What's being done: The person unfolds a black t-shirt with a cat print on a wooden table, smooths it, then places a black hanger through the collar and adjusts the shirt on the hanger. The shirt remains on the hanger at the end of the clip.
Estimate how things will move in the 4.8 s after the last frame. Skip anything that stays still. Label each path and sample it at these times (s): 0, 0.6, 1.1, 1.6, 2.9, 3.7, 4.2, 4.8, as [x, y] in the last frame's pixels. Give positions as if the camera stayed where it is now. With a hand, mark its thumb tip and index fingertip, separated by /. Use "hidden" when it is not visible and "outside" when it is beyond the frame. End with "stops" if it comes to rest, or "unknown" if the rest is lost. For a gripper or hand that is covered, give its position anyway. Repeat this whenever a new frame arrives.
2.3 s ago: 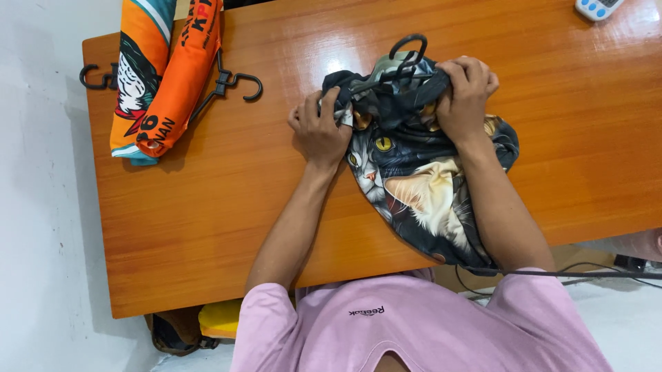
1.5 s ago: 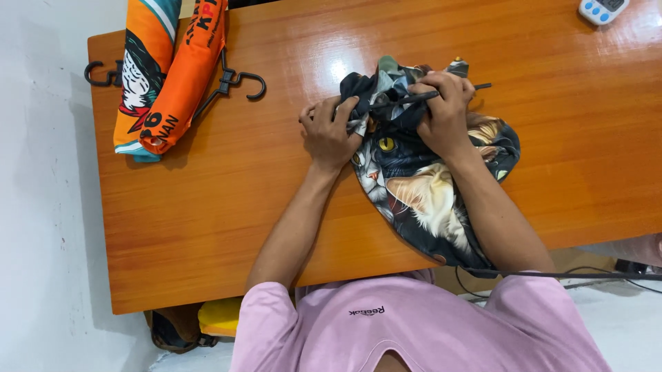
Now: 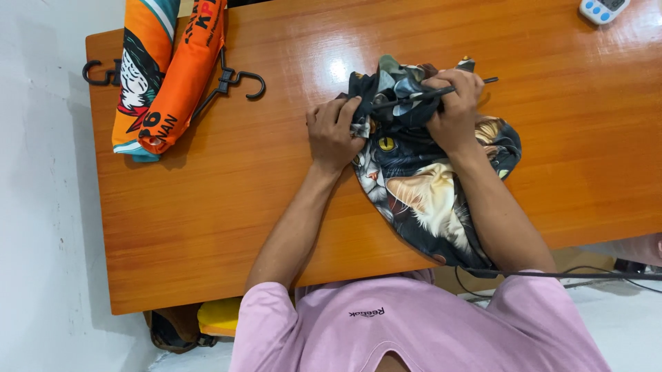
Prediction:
left hand: [361, 115]/[358, 100] [356, 114]/[352, 100] [351, 107]/[347, 102] [353, 124]/[354, 106] [298, 106]/[294, 86] [354, 114]/[356, 100] [331, 140]/[333, 95] [379, 103]/[400, 81]
right hand: [428, 90]/[424, 85] [430, 88]/[425, 88] [432, 87]/[428, 85] [435, 86]/[430, 90] [453, 97]/[442, 77] [440, 98]/[438, 95] [447, 86]/[448, 97] [443, 96]/[448, 102]

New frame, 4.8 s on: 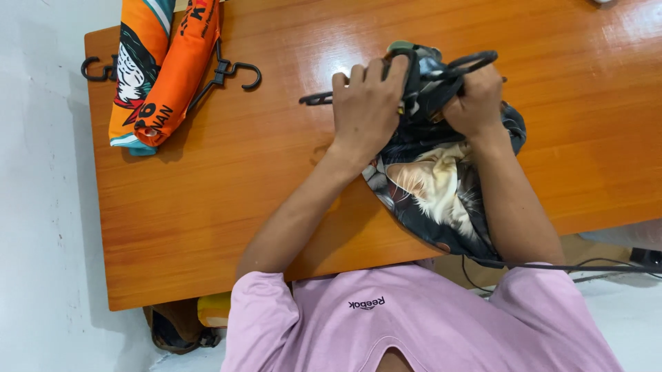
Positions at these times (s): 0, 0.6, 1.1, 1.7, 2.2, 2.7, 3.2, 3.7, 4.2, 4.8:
black plastic hanger: [412, 82] [388, 83] [394, 64] [391, 71] [392, 64] [391, 63] [392, 63] [392, 61] [392, 59] [388, 76]
left hand: [377, 86]/[397, 60] [343, 92]/[338, 80] [332, 102]/[334, 76] [340, 95]/[344, 77] [335, 99]/[338, 66] [333, 102]/[342, 69] [332, 104]/[341, 71] [333, 106]/[337, 70] [334, 108]/[334, 70] [335, 107]/[345, 75]
right hand: [443, 76]/[448, 83] [441, 72]/[433, 63] [442, 67]/[438, 48] [440, 71]/[434, 41] [451, 65]/[446, 30] [441, 63]/[433, 44] [437, 71]/[429, 44] [433, 69]/[432, 45] [435, 65]/[438, 40] [422, 67]/[425, 51]

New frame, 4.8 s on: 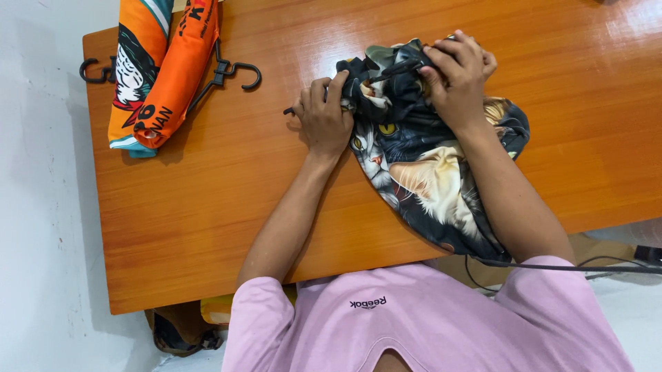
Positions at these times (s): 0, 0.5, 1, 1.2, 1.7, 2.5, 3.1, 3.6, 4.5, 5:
right hand: [422, 66]/[425, 50] [428, 66]/[434, 55] [436, 57]/[448, 53] [423, 65]/[430, 62] [428, 70]/[426, 54] [423, 76]/[418, 61] [418, 68]/[418, 60] [422, 66]/[423, 58] [417, 71]/[425, 83] [432, 83]/[425, 87]

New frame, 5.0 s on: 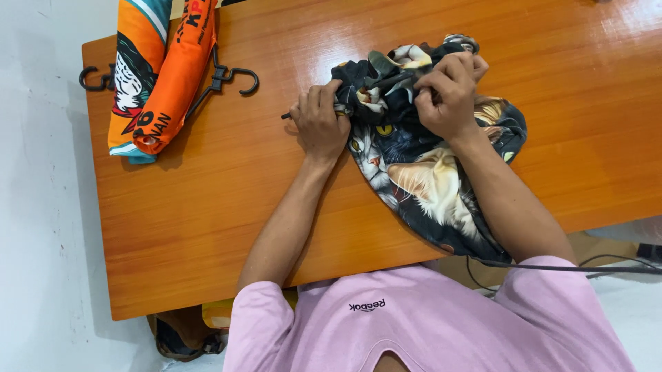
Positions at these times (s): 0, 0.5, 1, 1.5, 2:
right hand: [427, 86]/[421, 89] [421, 65]/[415, 67] [418, 70]/[425, 59] [416, 68]/[414, 60] [417, 71]/[421, 61]

